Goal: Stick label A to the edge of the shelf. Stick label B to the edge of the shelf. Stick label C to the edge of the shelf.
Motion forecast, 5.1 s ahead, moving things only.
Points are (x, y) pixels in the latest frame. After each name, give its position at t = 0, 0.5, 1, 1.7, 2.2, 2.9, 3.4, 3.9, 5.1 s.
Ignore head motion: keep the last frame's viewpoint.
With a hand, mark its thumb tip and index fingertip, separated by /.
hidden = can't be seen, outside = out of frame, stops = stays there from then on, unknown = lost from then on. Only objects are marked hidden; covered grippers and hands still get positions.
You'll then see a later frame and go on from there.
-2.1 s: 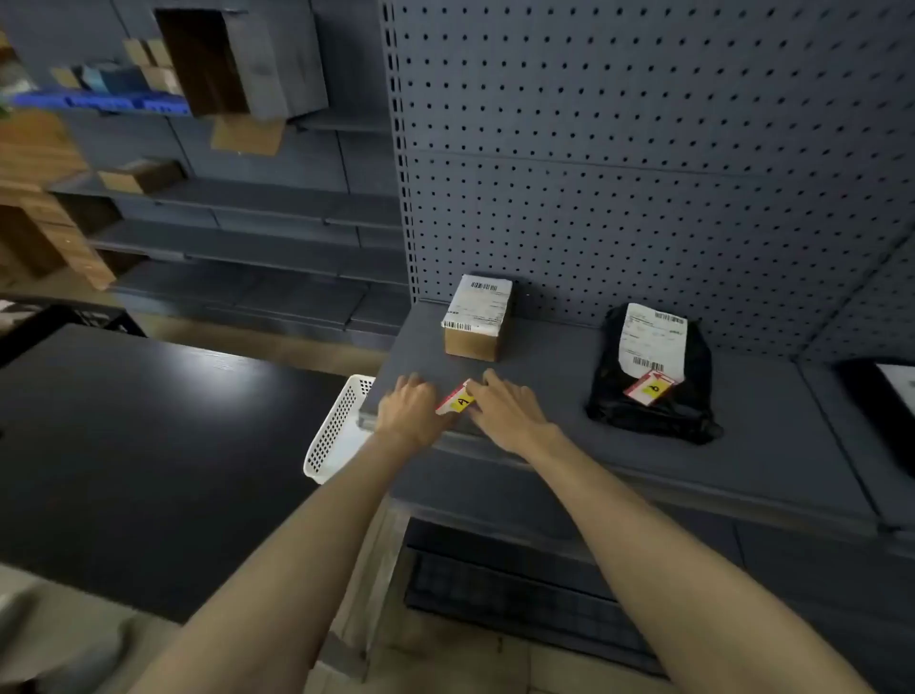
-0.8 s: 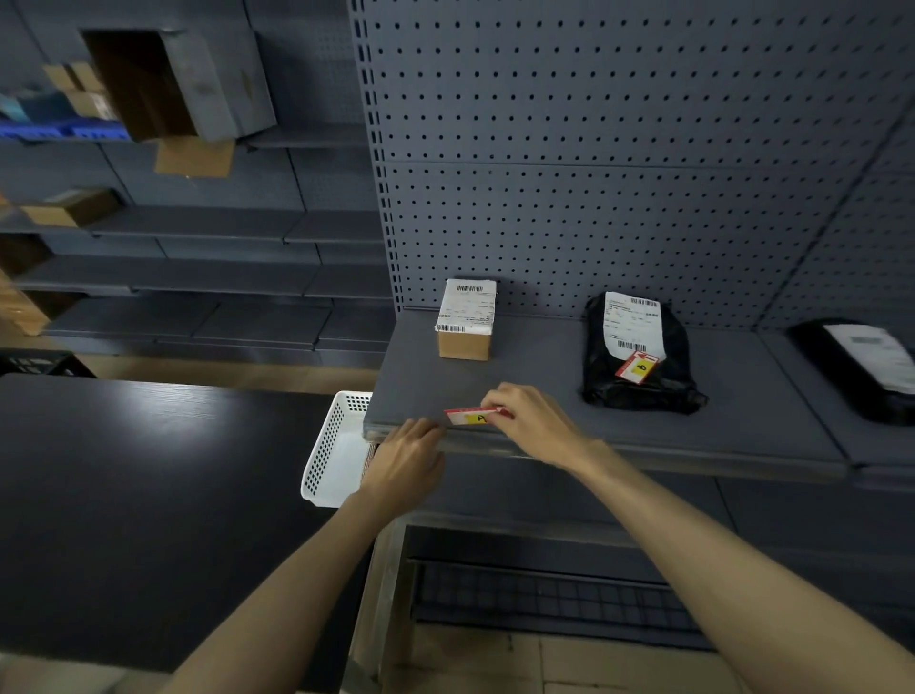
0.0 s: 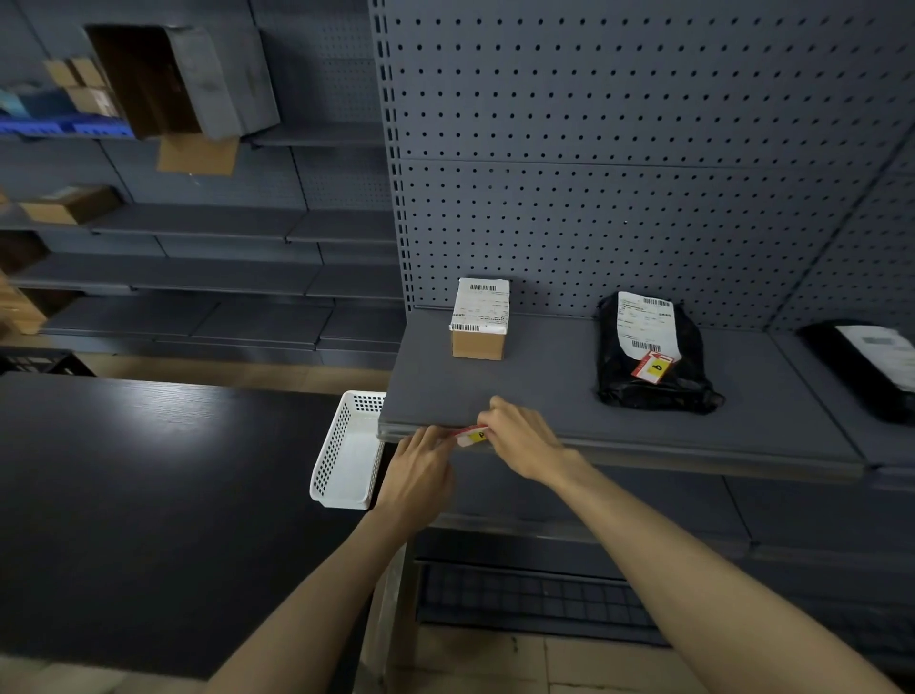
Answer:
red and yellow label B: (653, 366) (653, 366) (653, 366) (677, 364) (715, 423) (705, 437) (684, 453) (711, 448) (703, 451)
left hand: (445, 462)/(461, 432) (456, 450)/(459, 443) (620, 399)/(603, 394) (668, 366)/(662, 361) (706, 425)/(709, 420) (673, 468)/(675, 452) (675, 464)/(673, 453) (709, 443)/(699, 444) outside
right hand: (491, 424)/(494, 436) (485, 422)/(495, 406) (664, 393)/(667, 398) (750, 390)/(764, 397) (741, 403)/(744, 406) (733, 432)/(730, 437) (706, 439)/(699, 443) (740, 429)/(743, 420) outside

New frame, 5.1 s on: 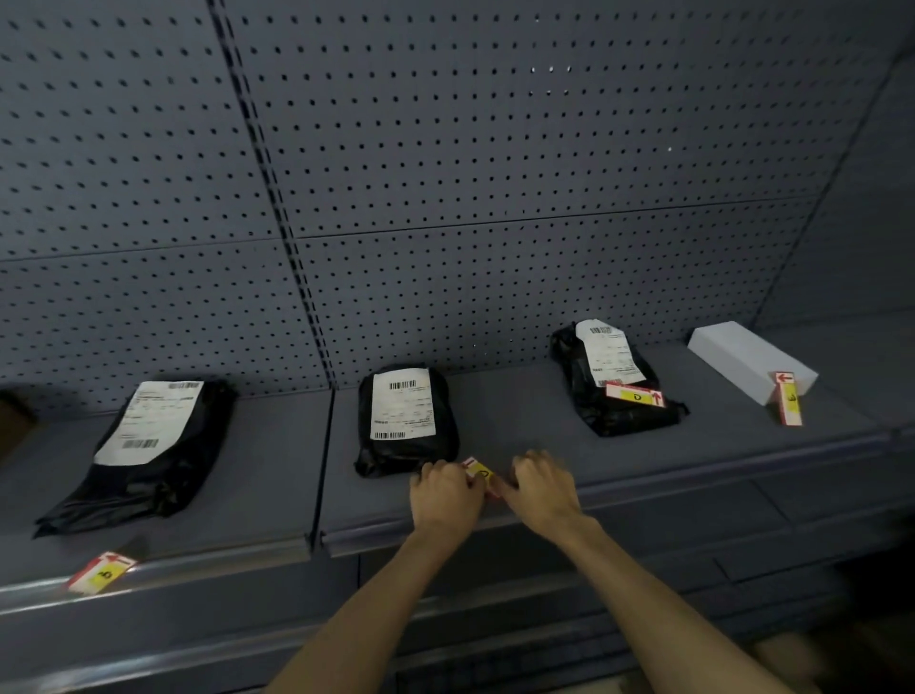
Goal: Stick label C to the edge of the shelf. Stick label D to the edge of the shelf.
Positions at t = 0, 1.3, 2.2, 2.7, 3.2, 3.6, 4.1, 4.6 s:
red and yellow label C: (480, 472) (429, 505) (428, 511) (421, 514) (420, 526) (418, 518) stops
left hand: (474, 472)/(459, 482) (383, 540)/(389, 527) (389, 578)/(392, 526) (387, 563)/(394, 531) (387, 558)/(395, 533) (388, 546)/(395, 534) (531, 503)/(522, 501) (641, 419)/(632, 407)
right hand: (491, 472)/(518, 478) (447, 492)/(440, 496) (445, 503)/(440, 505) (439, 500)/(435, 505) (433, 506)/(438, 523) (426, 504)/(425, 482) (582, 489)/(594, 488) (671, 419)/(680, 413)

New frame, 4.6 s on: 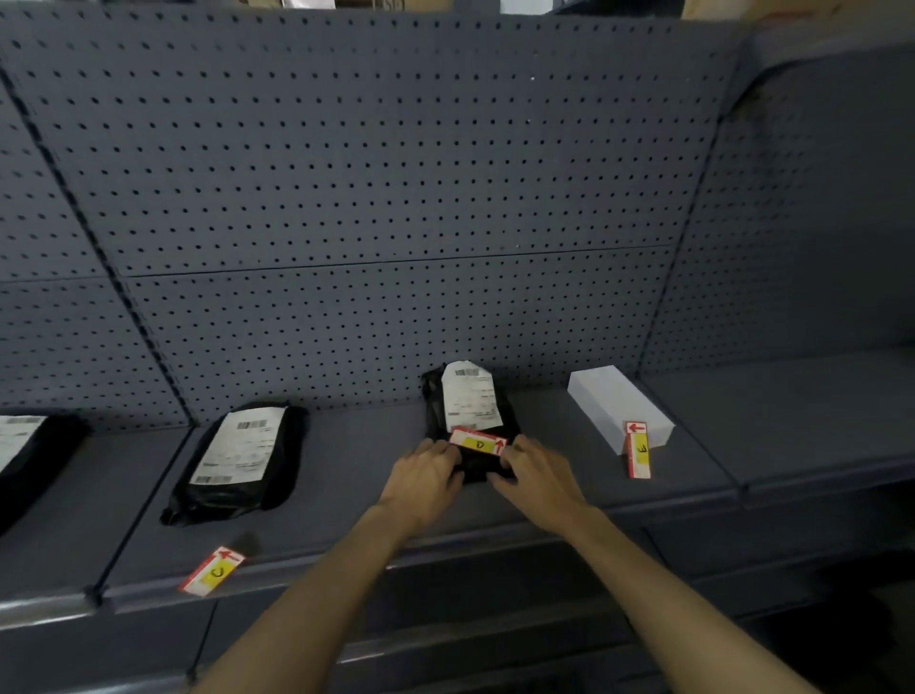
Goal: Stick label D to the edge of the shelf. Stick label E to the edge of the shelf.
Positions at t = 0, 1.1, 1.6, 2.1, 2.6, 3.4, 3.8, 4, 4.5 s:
red and yellow label D: (478, 442) (493, 471) (494, 517) (489, 523) (482, 535) (489, 527) stops
red and yellow label E: (638, 449) (638, 449) (638, 449) (638, 449) (638, 449) (638, 449) (643, 447) (647, 444) (685, 472)
left hand: (460, 468)/(458, 455) (479, 484)/(479, 460) (460, 557)/(457, 529) (464, 557)/(461, 534) (461, 555)/(461, 541) (623, 458)/(606, 460) (645, 452)/(629, 453) (638, 445)/(630, 446) (666, 477)/(658, 469)
right hand: (489, 470)/(504, 463) (495, 471)/(491, 465) (503, 510)/(496, 507) (501, 516)/(493, 516) (493, 520)/(487, 520) (647, 456)/(642, 439) (665, 443)/(640, 423) (669, 441)/(639, 417) (694, 467)/(691, 471)

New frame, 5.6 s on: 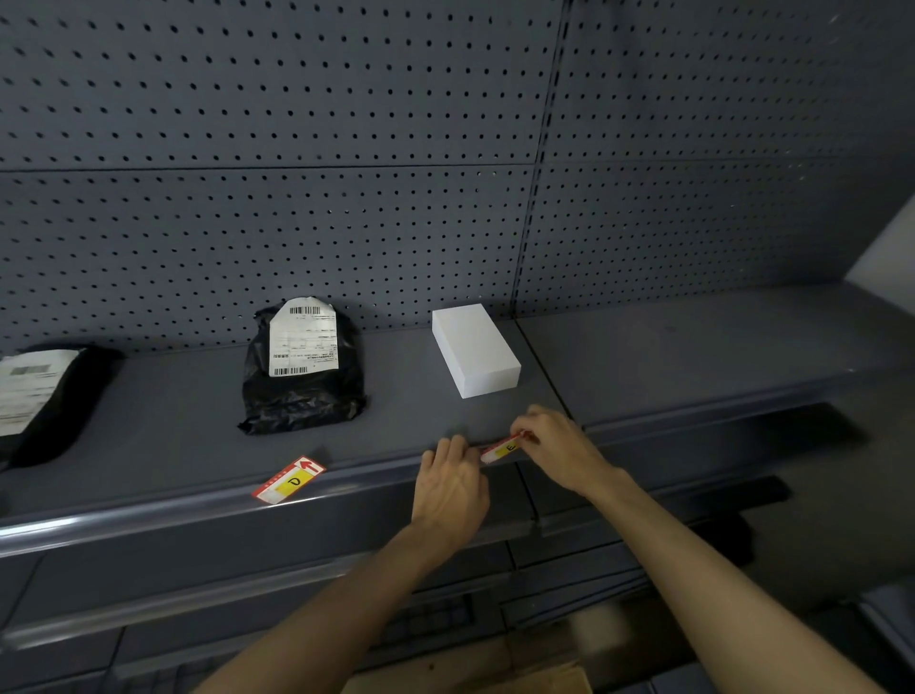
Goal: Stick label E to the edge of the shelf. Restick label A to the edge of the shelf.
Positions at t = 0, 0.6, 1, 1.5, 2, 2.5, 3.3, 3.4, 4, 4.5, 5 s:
left hand: (475, 469)/(478, 455) (477, 466)/(475, 453) (452, 456)/(448, 449) (57, 469)/(46, 456) outside outside outside outside outside outside outside
right hand: (519, 436)/(515, 438) (517, 434)/(519, 438) (509, 438)/(510, 417) (173, 455)/(223, 442) outside outside outside outside outside outside outside

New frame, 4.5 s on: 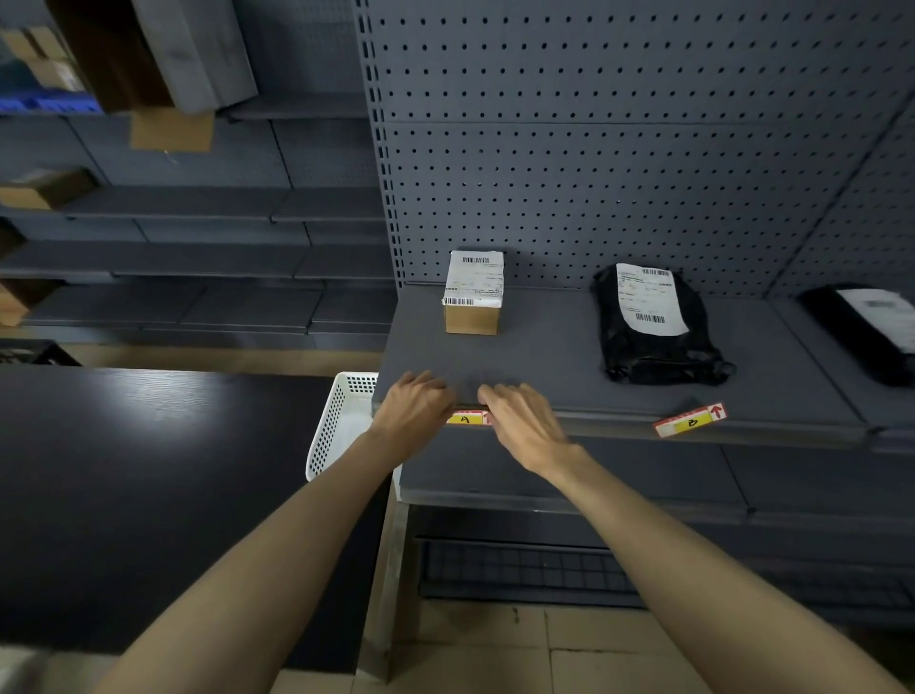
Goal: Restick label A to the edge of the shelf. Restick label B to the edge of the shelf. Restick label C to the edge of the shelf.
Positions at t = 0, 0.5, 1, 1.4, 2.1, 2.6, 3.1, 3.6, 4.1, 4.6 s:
red and yellow label B: (689, 419) (689, 419) (689, 419) (687, 423) (685, 426) (691, 432) (655, 427) stops
left hand: (447, 398)/(444, 403) (496, 394)/(489, 389) (675, 400)/(659, 394) (684, 410)/(670, 412) (652, 433)/(668, 428) (696, 420)/(696, 424) (907, 398)/(879, 391) outside outside outside
right hand: (504, 409)/(490, 405) (538, 401)/(549, 393) (721, 398)/(719, 388) (736, 407)/(732, 403) (747, 416)/(745, 426) (759, 422)/(756, 411) outside outside outside outside

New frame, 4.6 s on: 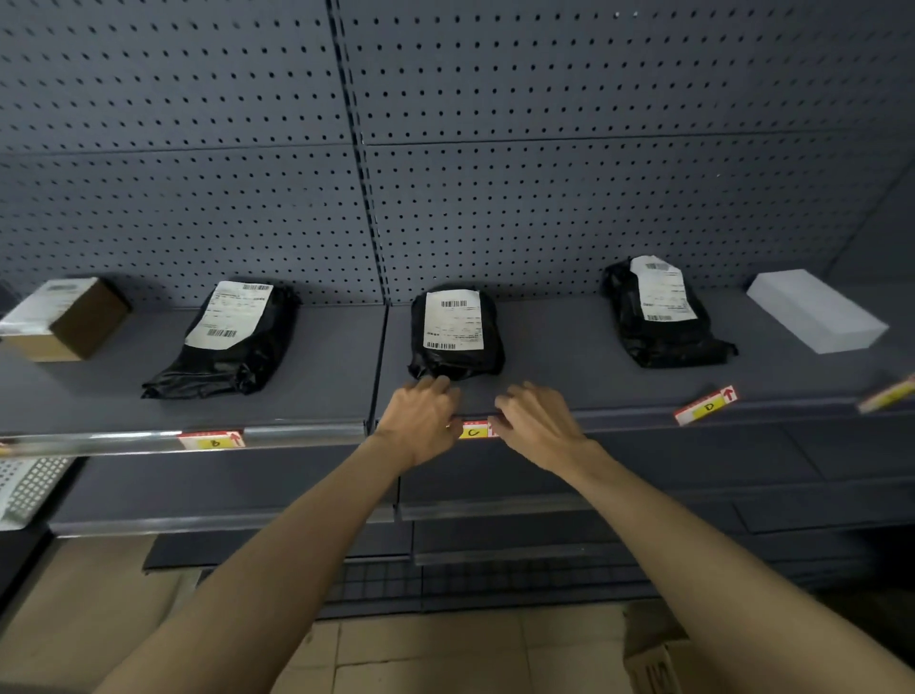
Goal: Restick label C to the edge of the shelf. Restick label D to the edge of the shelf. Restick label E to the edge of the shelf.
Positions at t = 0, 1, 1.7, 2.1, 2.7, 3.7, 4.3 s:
red and yellow label C: (476, 428) (452, 429) (452, 429) (452, 429) (452, 429) (452, 429) hidden
red and yellow label D: (705, 405) (713, 405) (715, 411) (718, 409) (724, 416) stops
red and yellow label E: (888, 395) (888, 395) (888, 395) (888, 395) (888, 395) (881, 394) (870, 403)
left hand: (456, 416)/(448, 402) (714, 396)/(684, 380) (715, 394)/(709, 397) (704, 396)/(708, 400) (711, 406)/(710, 402) (900, 391)/(887, 375) (878, 395)/(881, 387)
right hand: (496, 412)/(510, 415) (741, 390)/(740, 376) (745, 397)/(740, 402) (748, 390)/(752, 407) (751, 406)/(746, 408) outside outside

